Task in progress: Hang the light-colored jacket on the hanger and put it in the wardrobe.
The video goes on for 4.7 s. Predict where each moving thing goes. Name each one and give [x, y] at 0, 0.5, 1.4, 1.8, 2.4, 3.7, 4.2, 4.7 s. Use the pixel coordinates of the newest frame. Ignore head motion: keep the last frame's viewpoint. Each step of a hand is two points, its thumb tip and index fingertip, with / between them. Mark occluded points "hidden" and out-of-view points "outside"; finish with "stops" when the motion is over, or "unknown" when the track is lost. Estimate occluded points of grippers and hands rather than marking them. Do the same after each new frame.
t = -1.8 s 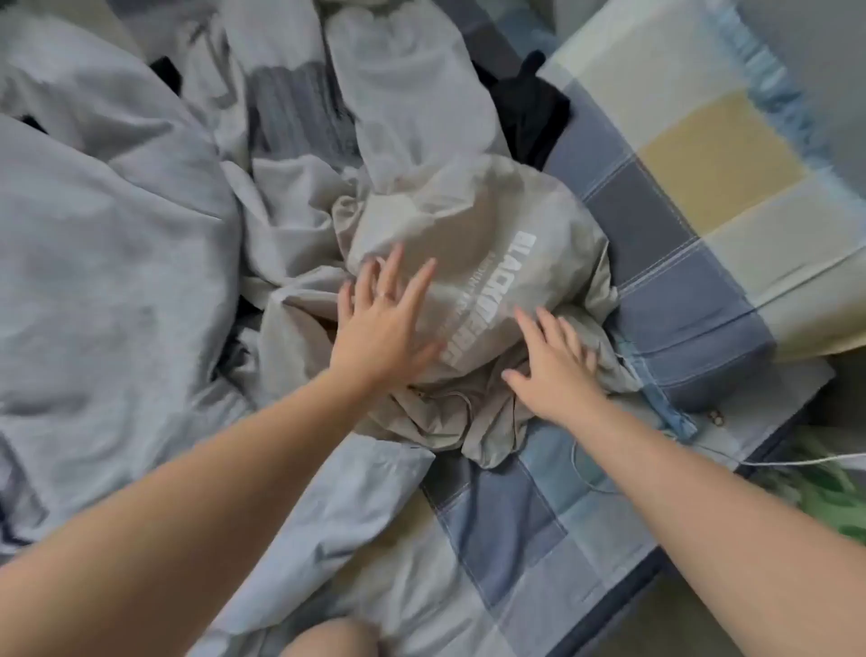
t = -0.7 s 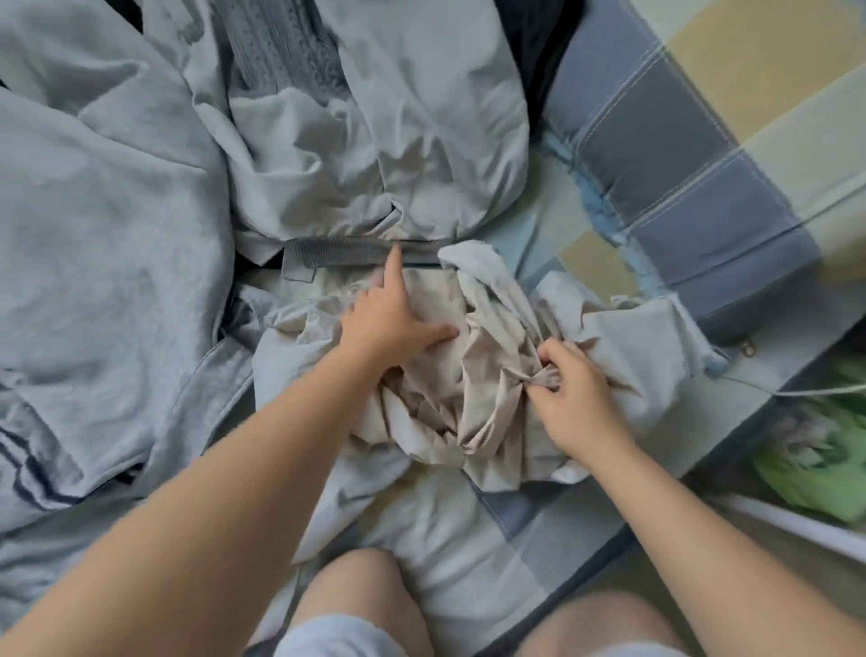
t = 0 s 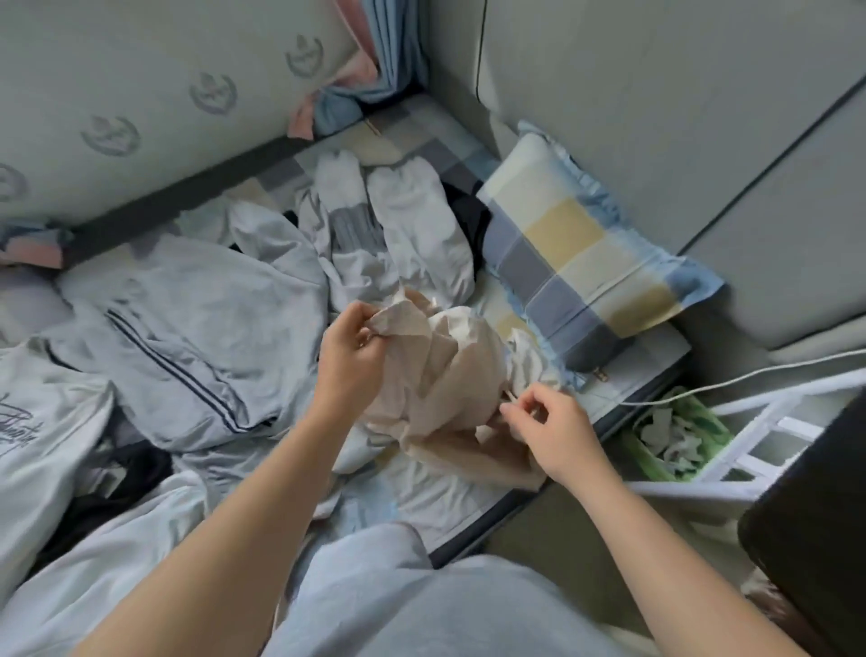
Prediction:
light beige zip jacket: [447, 386] [271, 500] outside outside [32, 652] outside outside outside
left hand: [374, 337]/[383, 335] [146, 377]/[146, 363] outside outside outside outside outside outside/[8, 540]
right hand: [503, 403]/[524, 423] [263, 461]/[279, 318] [124, 478]/[136, 476] outside [179, 482]/[183, 494] [164, 527]/[160, 547] outside [19, 457]/[75, 491]

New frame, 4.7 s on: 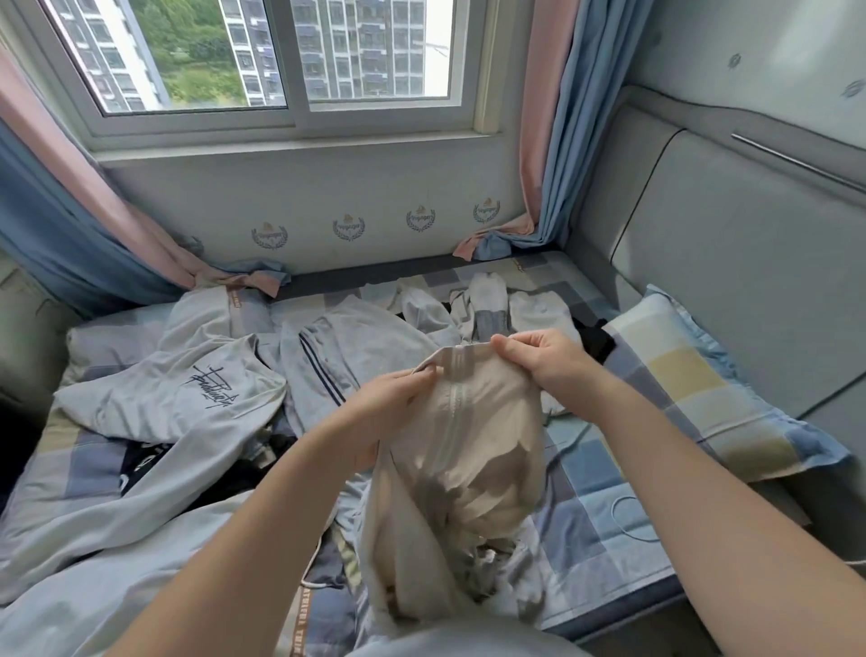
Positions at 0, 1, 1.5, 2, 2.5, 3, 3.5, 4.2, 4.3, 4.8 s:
light beige zip jacket: [453, 481] [426, 465] [482, 501] [433, 478] [450, 526] [473, 487] [447, 484] [428, 543] [433, 530] [462, 475]
left hand: [439, 370]/[452, 383] [324, 325]/[352, 321] [470, 420]/[466, 390] [380, 346]/[400, 345] [442, 416]/[429, 395] [417, 456]/[431, 469] [391, 381]/[415, 392] [411, 445]/[395, 439] [421, 465]/[401, 469] [412, 486]/[425, 477]
right hand: [488, 339]/[487, 370] [499, 451]/[515, 467] [463, 381]/[465, 397] [496, 458]/[493, 460] [477, 400]/[479, 414] [497, 348]/[503, 356] [530, 406]/[551, 402] [494, 440]/[483, 435] [502, 431]/[489, 428] [512, 397]/[496, 386]

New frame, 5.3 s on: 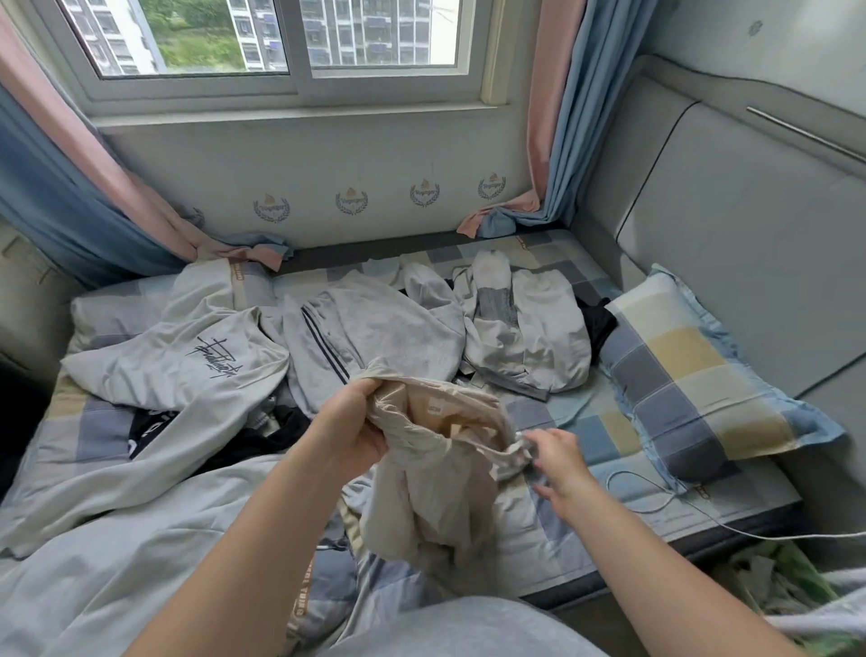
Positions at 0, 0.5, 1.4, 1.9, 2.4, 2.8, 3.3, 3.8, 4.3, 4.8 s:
light beige zip jacket: [433, 467] [412, 475] outside outside hidden hidden hidden hidden hidden hidden
left hand: [382, 379]/[402, 381] [423, 364]/[437, 397] [631, 636]/[622, 646] outside unknown
right hand: [521, 435]/[528, 438] [466, 465]/[466, 465] outside unknown

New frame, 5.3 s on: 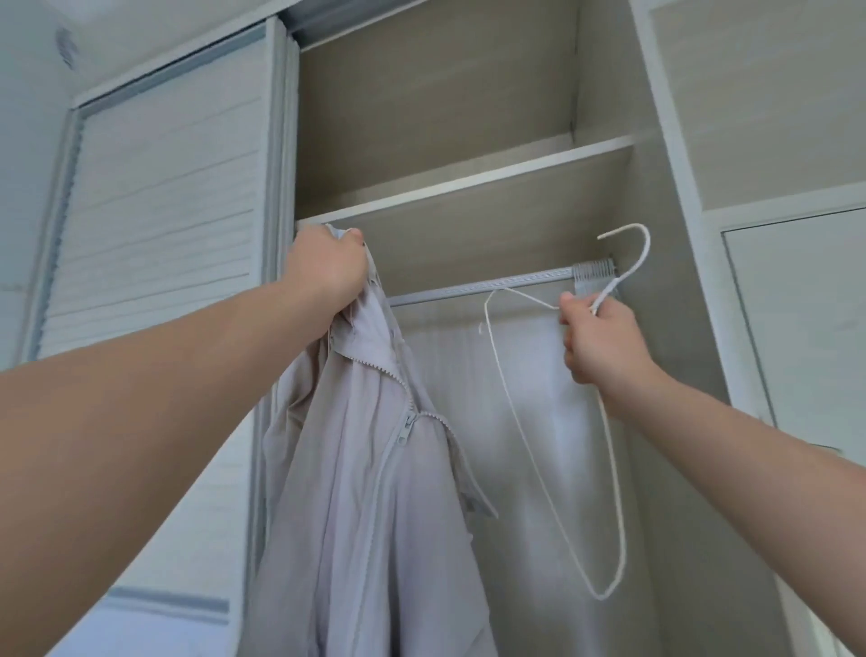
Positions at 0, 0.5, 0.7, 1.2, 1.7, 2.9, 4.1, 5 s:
light beige zip jacket: [372, 474] [86, 576] hidden hidden hidden hidden hidden hidden
white wire hanger: [568, 386] [525, 323] [451, 302] hidden hidden hidden hidden hidden
left hand: [347, 228]/[350, 253] outside unknown
right hand: [568, 298]/[572, 314] [542, 174]/[543, 196] [532, 18]/[557, 31] unknown

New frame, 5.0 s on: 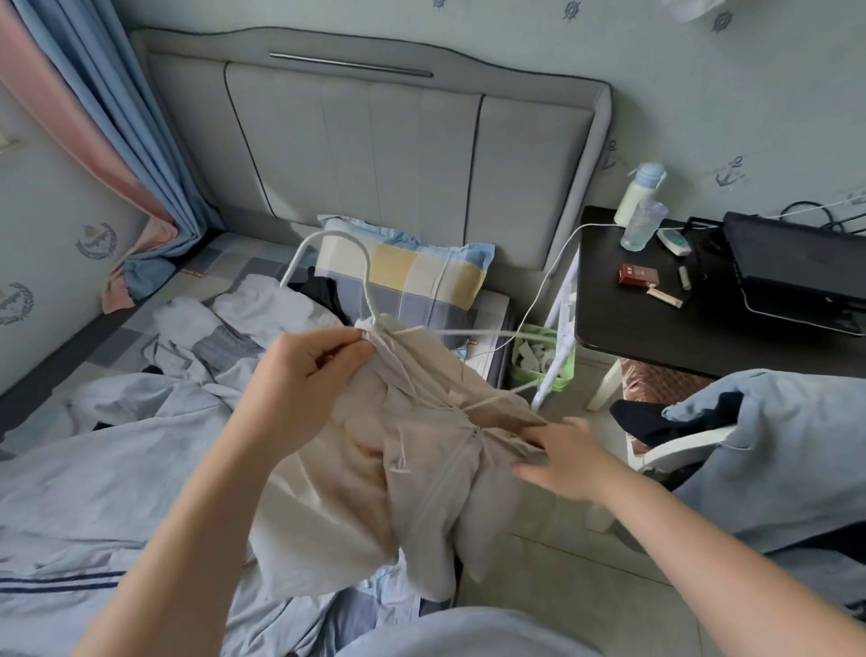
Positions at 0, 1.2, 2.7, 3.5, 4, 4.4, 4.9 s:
light beige zip jacket: [392, 467] [470, 498] [506, 491] [852, 582] outside outside outside
white wire hanger: [399, 355] [465, 377] [529, 372] outside outside outside hidden
left hand: [366, 342]/[377, 357] [448, 381]/[386, 353] [439, 353]/[446, 350] [841, 424]/outside outside outside outside
right hand: [506, 460]/[511, 454] [462, 375]/[460, 374] [544, 348]/[543, 369] outside outside outside unknown

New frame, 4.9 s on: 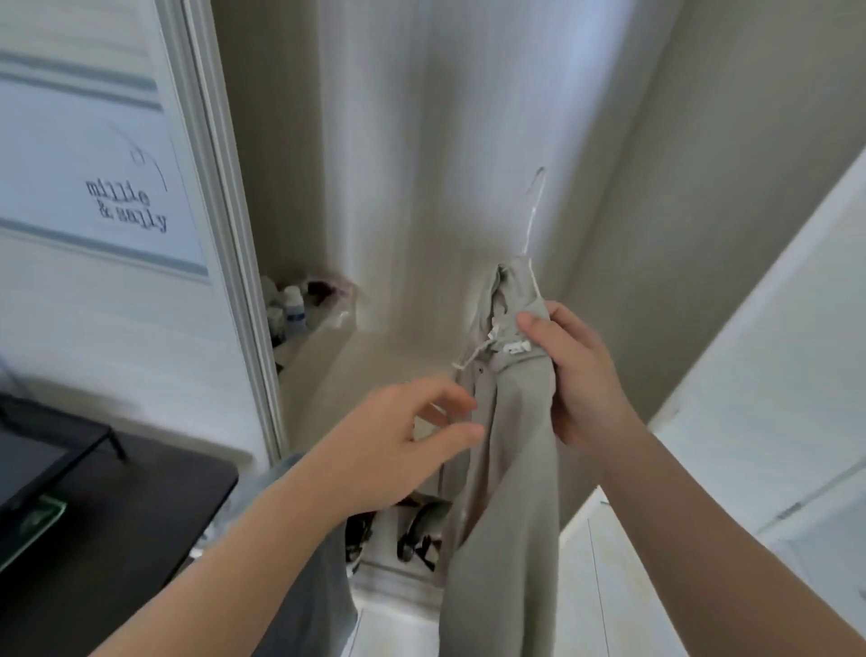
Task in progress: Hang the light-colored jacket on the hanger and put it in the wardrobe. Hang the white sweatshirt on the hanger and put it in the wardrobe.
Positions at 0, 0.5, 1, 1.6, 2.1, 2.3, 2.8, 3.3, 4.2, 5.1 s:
light beige zip jacket: [503, 467] [421, 232] outside outside outside outside outside outside outside hidden
white wire hanger: [528, 271] outside outside outside outside outside outside outside outside hidden
left hand: [483, 424]/[484, 408] [460, 185]/[442, 188] outside outside outside outside outside outside outside unknown
right hand: [515, 318]/[514, 320] outside/[483, 9] outside outside outside outside outside outside outside outside

